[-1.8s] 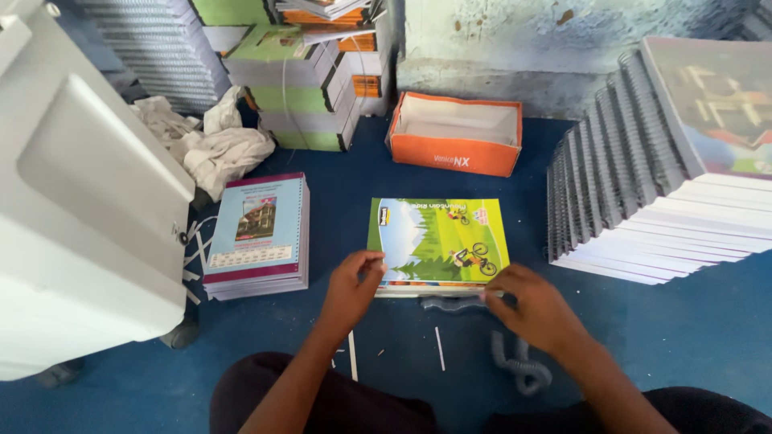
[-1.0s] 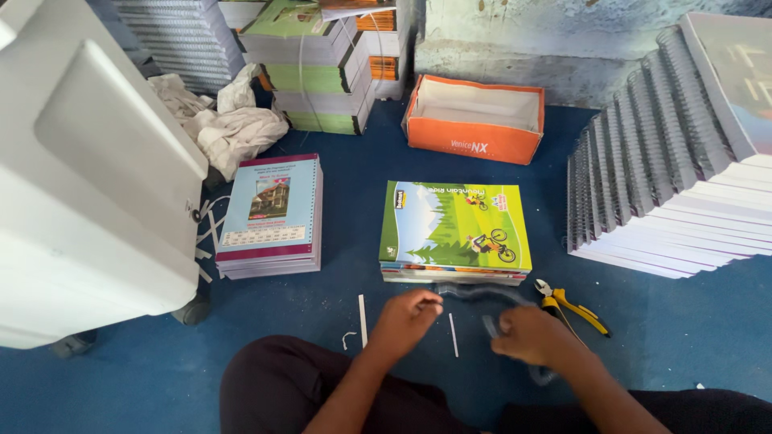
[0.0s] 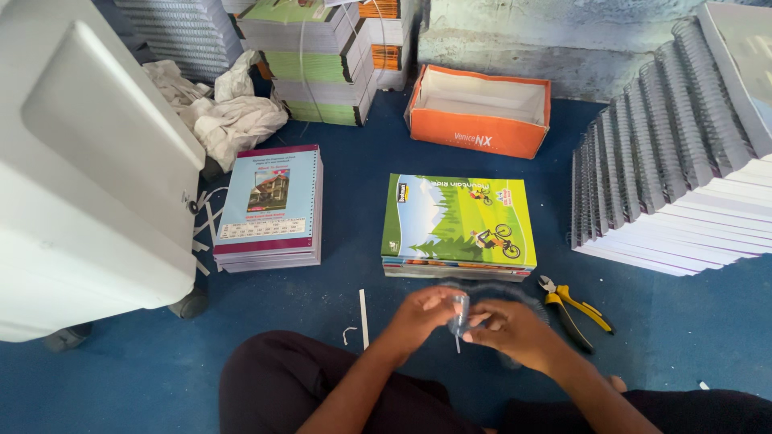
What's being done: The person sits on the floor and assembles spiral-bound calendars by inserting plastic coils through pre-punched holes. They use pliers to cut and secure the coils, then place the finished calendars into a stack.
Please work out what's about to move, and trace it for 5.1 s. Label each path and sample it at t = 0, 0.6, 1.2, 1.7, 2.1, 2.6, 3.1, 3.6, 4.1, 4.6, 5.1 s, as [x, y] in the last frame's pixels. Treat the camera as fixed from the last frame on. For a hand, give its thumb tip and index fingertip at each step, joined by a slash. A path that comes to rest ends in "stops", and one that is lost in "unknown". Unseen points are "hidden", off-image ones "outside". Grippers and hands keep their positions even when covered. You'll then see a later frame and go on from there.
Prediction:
long clear plastic spiral coil: [473, 316] [458, 330] stops
left hand: [456, 306]/[464, 300] [446, 290]/[455, 298] [457, 303]/[462, 295] [458, 309]/[463, 298] [458, 304]/[459, 299] [460, 306]/[459, 301] [463, 309]/[463, 303] [459, 301]/[465, 294] [460, 306]/[464, 301] [466, 309]/[469, 306] [458, 300]/[468, 297]
right hand: [469, 339]/[469, 328] [467, 323]/[462, 310] [482, 306]/[476, 302] [482, 303]/[478, 301] [477, 308]/[472, 306] [469, 325]/[471, 287] [468, 327]/[460, 296] [479, 315]/[476, 286] [473, 324]/[470, 292] [473, 324]/[465, 292] [482, 316]/[477, 287]

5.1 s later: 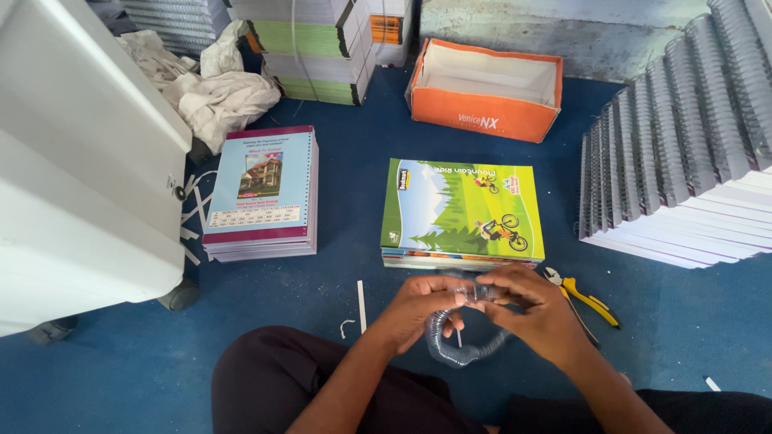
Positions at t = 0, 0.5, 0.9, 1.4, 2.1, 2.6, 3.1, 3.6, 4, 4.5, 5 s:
right hand: [487, 312]/[482, 281] [474, 324]/[466, 287] [484, 314]/[478, 282] [482, 316]/[476, 285] [484, 318]/[477, 287] [486, 312]/[479, 280] [473, 325]/[468, 286] [481, 313]/[480, 282] [483, 311]/[481, 282] [475, 323]/[469, 289] [483, 313]/[482, 282]

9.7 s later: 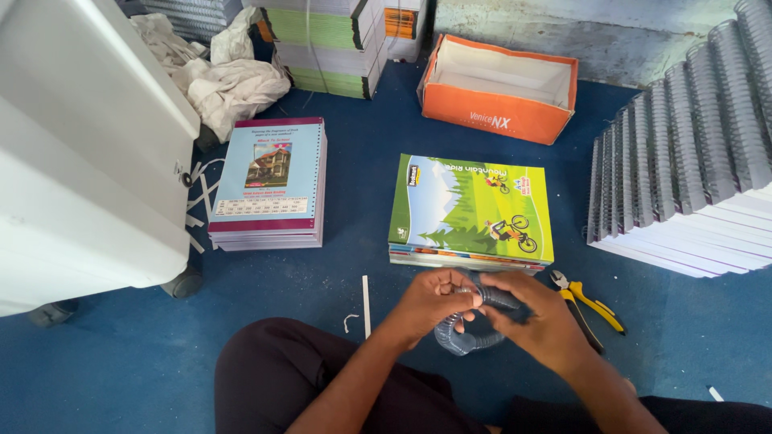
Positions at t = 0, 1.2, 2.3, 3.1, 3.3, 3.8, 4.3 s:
right hand: [485, 319]/[483, 279] [495, 310]/[493, 276] [494, 315]/[491, 280] [485, 320]/[485, 284] [487, 320]/[482, 287] [500, 307]/[499, 276] [490, 319]/[483, 280]

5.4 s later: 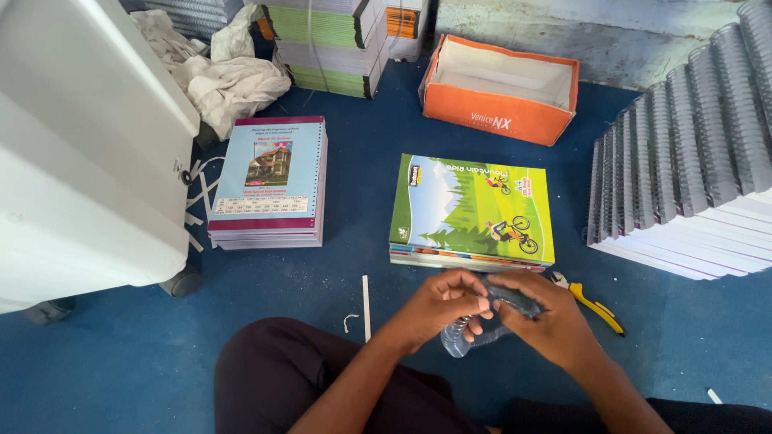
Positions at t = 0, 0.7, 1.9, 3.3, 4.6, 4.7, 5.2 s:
long clear plastic spiral coil: [472, 325] [475, 308] [472, 309] [465, 308] [482, 327] stops
yellow and black pliers: [586, 304] [578, 305] [608, 259] [494, 335] [562, 312] [576, 305] [585, 300]
left hand: [483, 301]/[485, 297] [445, 255]/[448, 257] [435, 250]/[438, 254] [461, 269]/[457, 259] [478, 296]/[478, 294] [478, 303]/[477, 295] [471, 297]/[469, 285]
right hand: [500, 311]/[495, 280] [578, 281]/[587, 279] [619, 260]/[590, 254] [488, 331]/[474, 328] [556, 324]/[561, 314] [576, 320]/[585, 308] [587, 317]/[606, 292]

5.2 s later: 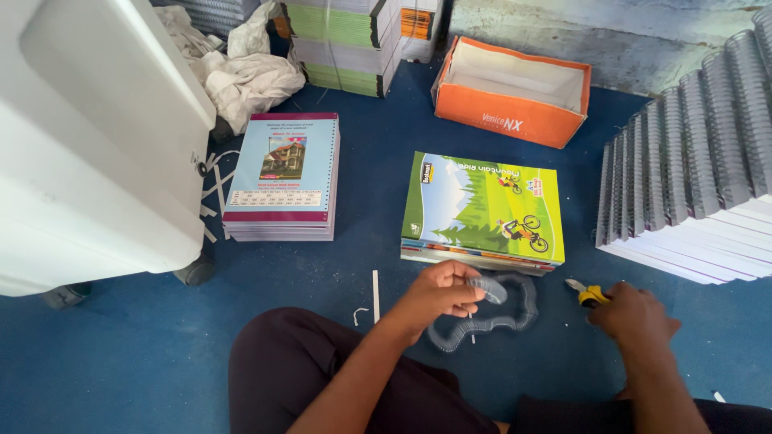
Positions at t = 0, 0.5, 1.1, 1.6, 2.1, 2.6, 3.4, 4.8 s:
long clear plastic spiral coil: [489, 322] [484, 323] [528, 324] stops
short clear spiral coil piece: [486, 288] [476, 274] [465, 262] [481, 277] [474, 280] [488, 277] [469, 281] [489, 260]
left hand: [480, 291]/[478, 280] [462, 270]/[462, 267] [450, 273]/[451, 258] [473, 287]/[464, 269] [485, 297]/[482, 274] [476, 291]/[473, 266] [486, 292]/[489, 272] [425, 261]/[432, 261]
right hand: [591, 317]/[611, 293] [503, 341]/[502, 313] [574, 318]/[575, 297] [513, 293]/[506, 281] [504, 298]/[495, 289] [539, 273]/[538, 289] [499, 299]/[490, 289] [560, 260]/[552, 269]

